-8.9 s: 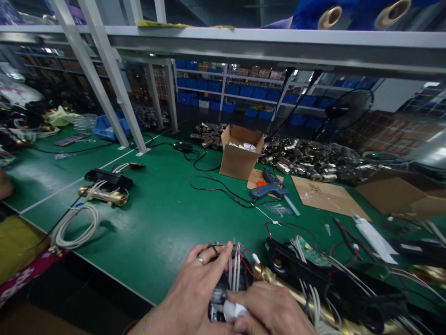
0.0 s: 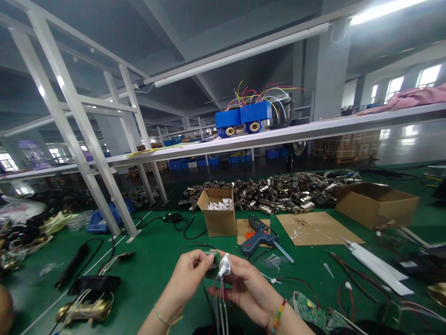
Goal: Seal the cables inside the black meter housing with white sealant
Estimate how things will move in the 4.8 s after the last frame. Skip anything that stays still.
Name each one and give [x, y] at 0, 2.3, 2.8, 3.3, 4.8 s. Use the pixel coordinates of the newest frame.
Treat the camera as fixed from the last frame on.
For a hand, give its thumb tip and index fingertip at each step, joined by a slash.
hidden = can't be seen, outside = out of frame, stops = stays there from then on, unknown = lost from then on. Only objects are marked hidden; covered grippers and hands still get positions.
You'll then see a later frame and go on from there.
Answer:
white sealant tube: [224, 266] [255, 268] [256, 297] [245, 283] [364, 310]
black meter housing with brass pipe and cables: [216, 330] outside outside outside [131, 294]
right hand: [222, 262]/[213, 255] [253, 263]/[253, 264] [255, 292]/[252, 293] [243, 281]/[247, 281] [372, 306]/[353, 300]

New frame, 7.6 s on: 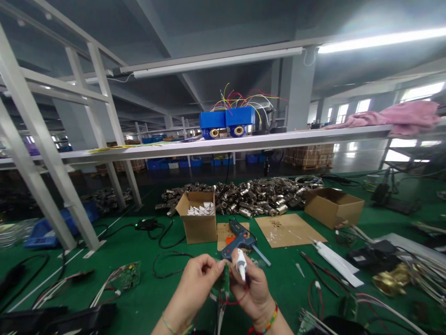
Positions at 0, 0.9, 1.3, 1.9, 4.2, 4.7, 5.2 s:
white sealant tube: [241, 263] [269, 292] [281, 305] [251, 274] hidden outside outside
black meter housing with brass pipe and cables: [220, 330] [235, 329] [240, 329] outside hidden outside outside
left hand: [227, 259]/[216, 274] [238, 261]/[238, 264] [250, 275]/[248, 272] outside/[205, 322] unknown

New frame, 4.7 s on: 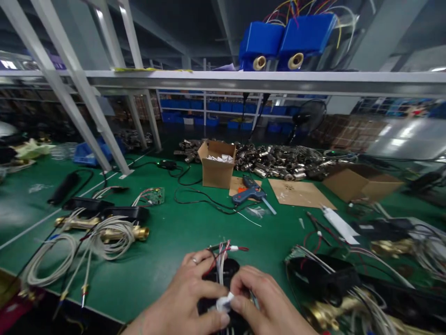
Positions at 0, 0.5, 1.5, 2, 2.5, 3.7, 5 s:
white sealant tube: [224, 303] [222, 299] [222, 310] [221, 312] [220, 312] [226, 315] [236, 316]
left hand: [230, 323]/[233, 305] [231, 324]/[234, 302] outside/[236, 282] outside/[234, 278] outside/[233, 278] outside/[234, 278] outside/[234, 279]
right hand: [231, 294]/[233, 300] [230, 289]/[233, 291] [223, 313]/[222, 307] [220, 308]/[220, 310] [222, 314]/[223, 311] [233, 308]/[233, 321] [243, 314]/[241, 322]

